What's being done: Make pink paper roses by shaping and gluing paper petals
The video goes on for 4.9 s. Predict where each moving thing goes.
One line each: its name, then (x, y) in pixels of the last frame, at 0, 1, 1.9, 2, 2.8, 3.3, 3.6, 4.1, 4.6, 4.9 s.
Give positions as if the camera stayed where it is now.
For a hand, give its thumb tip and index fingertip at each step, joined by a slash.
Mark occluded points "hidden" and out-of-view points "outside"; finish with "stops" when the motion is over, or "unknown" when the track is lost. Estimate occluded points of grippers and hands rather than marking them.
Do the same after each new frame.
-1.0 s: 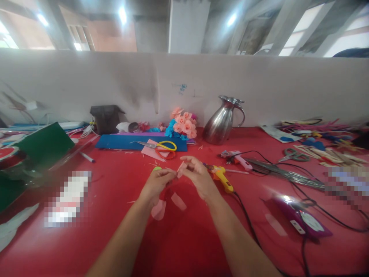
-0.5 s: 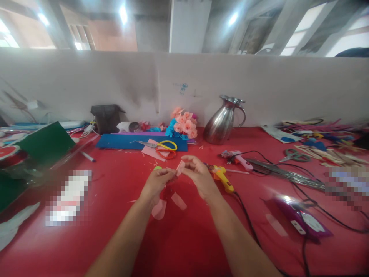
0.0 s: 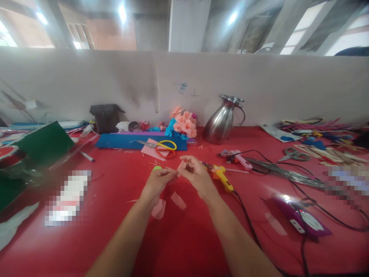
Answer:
thin stem with rolled pink paper bud: (179, 169) (179, 170) (178, 170) (178, 170) (178, 170) (178, 171) (178, 171) (178, 170) (170, 165) (170, 165)
left hand: (179, 171)/(180, 175) (178, 173)/(178, 175) (180, 174)/(177, 176) (180, 174)/(178, 175) (177, 174)/(178, 176) (180, 176)/(179, 176) (179, 178)/(177, 178) (180, 177)/(179, 177) (173, 169)/(170, 171) (173, 169)/(172, 169)
right hand: (180, 169)/(181, 159) (180, 169)/(181, 159) (180, 169)/(182, 159) (180, 169)/(182, 159) (180, 169)/(181, 159) (180, 170)/(181, 158) (181, 172)/(180, 159) (181, 170)/(181, 158) (169, 178)/(168, 175) (169, 176)/(168, 178)

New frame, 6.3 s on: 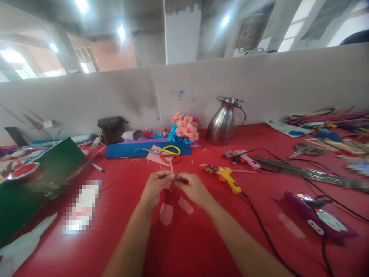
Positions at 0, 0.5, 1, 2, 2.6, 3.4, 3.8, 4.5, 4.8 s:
thin stem with rolled pink paper bud: (172, 169) (171, 170) (172, 169) (170, 169) (152, 164) (168, 163) (167, 165) (158, 174) (163, 171)
narrow pink paper petal: (186, 205) (186, 205) (186, 205) (186, 205) (186, 205) (186, 205) (187, 201) (190, 191) (191, 188)
left hand: (176, 176)/(175, 175) (176, 175)/(175, 176) (175, 174)/(174, 175) (175, 175)/(175, 175) (160, 166)/(159, 168) (169, 168)/(170, 172) (168, 167)/(170, 171) (163, 183)/(160, 183) (169, 180)/(167, 181)
right hand: (173, 181)/(171, 184) (173, 182)/(170, 183) (174, 180)/(171, 182) (174, 181)/(173, 184) (173, 185)/(172, 186) (184, 197)/(182, 199) (185, 192)/(180, 195) (186, 183)/(185, 186) (185, 175)/(182, 175)

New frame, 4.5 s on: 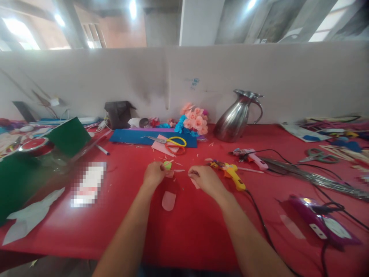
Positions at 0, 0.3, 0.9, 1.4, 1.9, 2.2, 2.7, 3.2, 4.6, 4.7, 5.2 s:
thin stem with rolled pink paper bud: (164, 163) (169, 160) (164, 159) (168, 160) (167, 160) (167, 160) (168, 160) (172, 161) (169, 160) stops
rounded pink paper petal: (170, 174) (175, 170) (179, 171) (181, 171) (182, 167) stops
left hand: (168, 172)/(165, 172) (175, 170)/(172, 171) (178, 166)/(175, 164) (179, 166)/(177, 165) (179, 170)/(178, 164) (180, 170)/(178, 163) (178, 170)/(176, 163) (178, 174)/(178, 164) (176, 172)/(176, 166) (177, 172)/(177, 166) (179, 168)/(177, 164)
right hand: (192, 174)/(190, 178) (191, 167)/(188, 167) (182, 171)/(182, 173) (183, 170)/(183, 166) (184, 169)/(184, 168) (183, 169)/(183, 169) (183, 170)/(181, 170) (184, 173)/(181, 174) (183, 172)/(183, 173) (182, 173)/(181, 174) (182, 173)/(179, 172)

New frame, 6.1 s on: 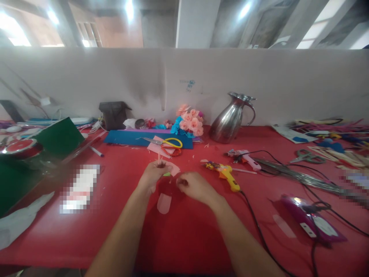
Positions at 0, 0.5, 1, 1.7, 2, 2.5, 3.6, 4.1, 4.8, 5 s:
thin stem with rolled pink paper bud: (159, 157) (160, 157) (162, 160) (165, 162) (165, 162) (169, 161) (159, 158) stops
left hand: (174, 166)/(170, 167) (175, 167)/(171, 167) (174, 166)/(172, 165) (178, 167)/(179, 168) (177, 168)/(178, 169) (178, 169)/(178, 172) (175, 164)/(172, 167) (175, 164)/(171, 167) (173, 165)/(171, 165) (173, 165)/(172, 164)
right hand: (182, 183)/(178, 186) (182, 171)/(179, 171) (181, 168)/(180, 170) (182, 170)/(179, 169) (181, 169)/(179, 169) (181, 172)/(180, 172) (185, 165)/(182, 165) (183, 167)/(182, 170) (180, 170)/(179, 172) (181, 170)/(179, 171)

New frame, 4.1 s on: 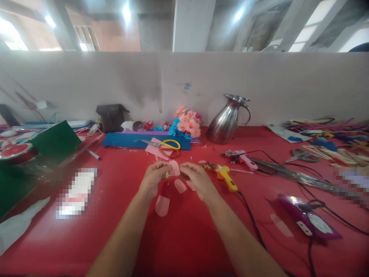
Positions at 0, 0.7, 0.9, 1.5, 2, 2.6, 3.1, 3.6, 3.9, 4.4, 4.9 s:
thin stem with rolled pink paper bud: (157, 160) (155, 161) (154, 160) (159, 162) (161, 163) (161, 164) (159, 162) (156, 162) (156, 161) (160, 164) (169, 165)
rounded pink paper petal: (174, 168) (172, 168) (172, 167) (174, 169) (175, 169) (174, 170) (168, 160) (169, 170) (169, 171) (172, 170) (175, 174)
rounded pink paper petal: hidden hidden hidden hidden hidden hidden (176, 169) (177, 184) (177, 185) (178, 192) (178, 193)
left hand: (173, 166)/(169, 169) (171, 166)/(169, 167) (170, 167)/(170, 166) (172, 171)/(173, 167) (173, 171)/(175, 168) (172, 170)/(174, 169) (171, 170)/(174, 162) (166, 169)/(168, 168) (168, 167)/(168, 167) (172, 170)/(169, 170) (175, 172)/(173, 173)
right hand: (181, 169)/(180, 171) (178, 172)/(177, 173) (178, 171)/(177, 173) (180, 169)/(179, 171) (181, 169)/(180, 172) (180, 170)/(179, 172) (182, 169)/(181, 171) (183, 182)/(182, 184) (181, 184)/(182, 184) (182, 194)/(185, 198) (220, 178)/(224, 176)

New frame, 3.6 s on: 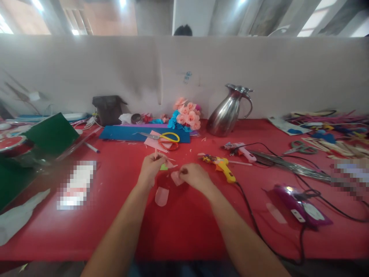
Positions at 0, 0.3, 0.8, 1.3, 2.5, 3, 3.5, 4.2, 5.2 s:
thin stem with rolled pink paper bud: (156, 154) (156, 154) (159, 156) (168, 157) (171, 155) (171, 155) (171, 156) (171, 156) (175, 146)
yellow hot glue gun: (224, 167) (224, 167) (224, 167) (225, 167) (203, 164) (195, 167) (197, 166) (202, 162) (227, 166)
rounded pink paper petal: (168, 162) (169, 163) (172, 162) (175, 166) (176, 167) (174, 166) (174, 167) (175, 167) (185, 154)
rounded pink paper petal: (176, 176) (176, 177) (177, 184) stops
left hand: (166, 161)/(167, 160) (167, 160)/(167, 160) (171, 162)/(168, 162) (174, 164)/(173, 165) (171, 167)/(173, 167) (171, 168)/(174, 168) (172, 168)/(175, 169) (173, 167)/(174, 168) (174, 152)/(174, 157)
right hand: (182, 174)/(181, 176) (180, 176)/(181, 176) (181, 186)/(184, 189) (219, 170)/(223, 168) (199, 170)/(199, 173) (192, 173)/(191, 169) (193, 171)/(194, 170) (198, 165)/(200, 171) (187, 149)/(185, 155)

